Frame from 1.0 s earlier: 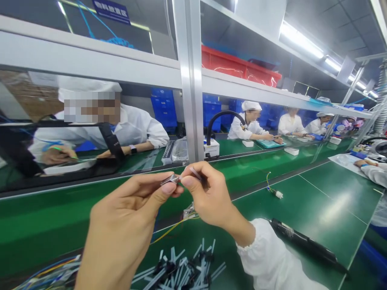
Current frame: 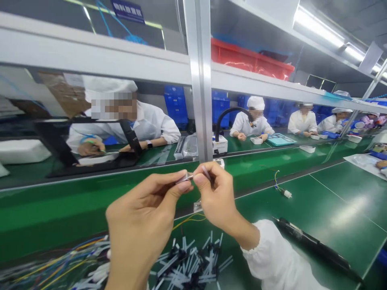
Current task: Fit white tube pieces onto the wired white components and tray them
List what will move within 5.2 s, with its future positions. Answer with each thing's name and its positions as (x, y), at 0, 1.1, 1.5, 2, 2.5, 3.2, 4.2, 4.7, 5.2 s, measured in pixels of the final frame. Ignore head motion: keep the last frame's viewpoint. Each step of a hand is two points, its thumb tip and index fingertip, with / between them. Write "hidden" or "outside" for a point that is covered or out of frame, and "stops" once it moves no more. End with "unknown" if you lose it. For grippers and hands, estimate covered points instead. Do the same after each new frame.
wired white component with tube piece: (188, 177) (191, 182) (220, 195) (223, 227) hidden hidden hidden hidden hidden
wired white component: (286, 193) (286, 193) (286, 193) (286, 193) (286, 193) (286, 193) (286, 193) (279, 182) (261, 181)
left hand: (188, 179)/(184, 174) (177, 184)/(192, 186) (194, 187)/(201, 192) (191, 257)/(191, 284) unknown
right hand: (192, 175)/(194, 178) (192, 178)/(189, 183) (197, 185)/(200, 190) (202, 210)/(207, 201) unknown

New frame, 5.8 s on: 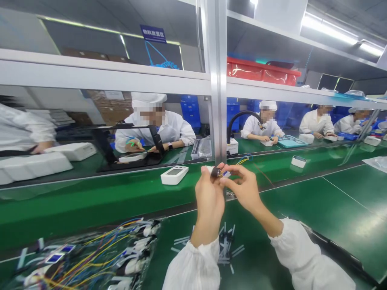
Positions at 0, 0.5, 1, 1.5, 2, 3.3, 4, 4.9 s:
wired white component: (215, 172) (221, 178) (204, 183) (144, 189) (74, 205) (184, 188) (183, 189) (182, 191)
white tube piece with black joint: hidden hidden hidden hidden (221, 203) (211, 175) (211, 170) (211, 172)
left hand: (204, 166)/(216, 167) (232, 173)/(230, 180) (224, 175)/(217, 178) (159, 171)/(153, 175) (133, 175)/(130, 178) (206, 182)/(199, 193) (207, 183)/(198, 194) (206, 184)/(198, 196)
right hand: (221, 179)/(225, 171) (235, 167)/(239, 177) (219, 170)/(227, 185) (227, 202)/(222, 200) (226, 199)/(214, 197) (195, 185)/(197, 180) (194, 176)/(202, 180) (193, 178)/(197, 185)

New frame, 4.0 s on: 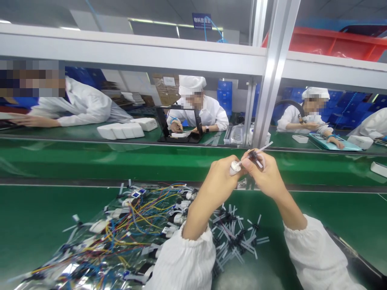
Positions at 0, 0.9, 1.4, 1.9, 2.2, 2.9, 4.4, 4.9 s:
white tube piece with black joint: (255, 155) (255, 157) (254, 157) (254, 151) (257, 149) (256, 160) (256, 168) (251, 166)
left hand: (245, 167)/(237, 176) (245, 168)/(237, 178) (247, 167)/(239, 175) (245, 166)/(239, 173) (243, 167)/(238, 172) (241, 168)/(233, 178) (237, 174)/(238, 181) (236, 172)/(229, 181)
right hand: (241, 158)/(243, 164) (239, 159)/(239, 167) (241, 161)/(242, 161) (247, 156)/(244, 147) (253, 155)/(250, 142) (242, 161)/(241, 158) (235, 167)/(238, 176) (235, 168)/(236, 170)

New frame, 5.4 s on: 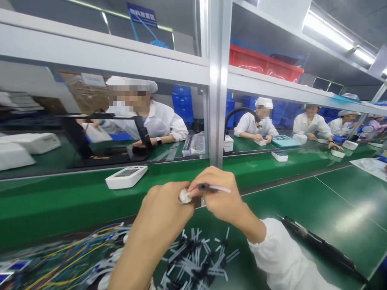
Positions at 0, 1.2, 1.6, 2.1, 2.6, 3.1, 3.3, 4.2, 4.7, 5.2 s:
wired white component: (185, 196) (194, 186) (215, 192) (227, 188) (224, 198) (224, 214) (227, 212) (229, 195) (226, 200) (225, 199)
white tube piece with black joint: (206, 187) (206, 170) (221, 170) (233, 163) (233, 172) (229, 176) (231, 184) (225, 172) (230, 173) (231, 177)
left hand: (189, 198)/(188, 206) (211, 179)/(202, 186) (228, 187)/(214, 191) (203, 179)/(200, 171) (201, 176)/(203, 163) (201, 175)/(194, 170) (204, 180)/(211, 172) (195, 178)/(197, 164) (203, 180)/(206, 173) (202, 181)/(204, 180)
right hand: (195, 187)/(190, 197) (212, 167)/(215, 161) (224, 158)/(225, 157) (224, 160)/(229, 152) (216, 165)/(218, 165) (213, 170)/(216, 166) (206, 189)/(208, 159) (213, 174)/(213, 174) (211, 177)/(211, 178) (209, 178)/(208, 180)

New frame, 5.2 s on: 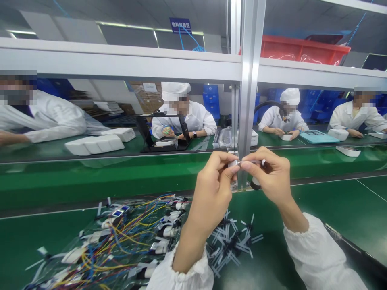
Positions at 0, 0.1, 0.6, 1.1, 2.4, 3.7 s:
wired white component: (255, 182) (254, 182) (248, 173) (235, 163) (238, 166) outside
white tube piece with black joint: (260, 164) (260, 164) (254, 161) (255, 164) (251, 167) hidden
right hand: (241, 163)/(241, 164) (242, 163)/(242, 165) (240, 163)/(240, 164) (244, 162)/(241, 168) (252, 163)/(240, 170) unknown

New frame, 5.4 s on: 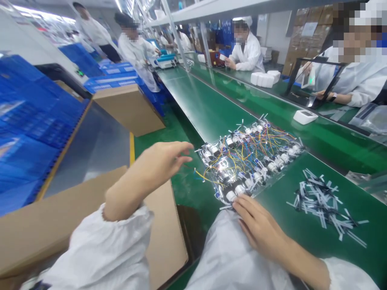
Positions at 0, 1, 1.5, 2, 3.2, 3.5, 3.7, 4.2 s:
wired white component: (230, 196) (232, 197) (245, 210) (275, 173) (289, 153) (285, 151) stops
clear plastic tray of wired components: (248, 161) (245, 164) (245, 170) (232, 164) (250, 152) stops
left hand: (185, 154)/(188, 150) (199, 135)/(196, 141) (222, 154)/(214, 157) (215, 189)/(208, 193) (238, 170)/(233, 177) (223, 166)/(222, 171) (209, 154)/(204, 154) (207, 146)/(203, 145)
right hand: (242, 219)/(231, 206) (247, 222)/(237, 200) (255, 209)/(260, 223) (269, 152)/(277, 169) (288, 152)/(292, 154) (289, 152)/(291, 154) (288, 154)/(290, 155) (287, 155)/(288, 155)

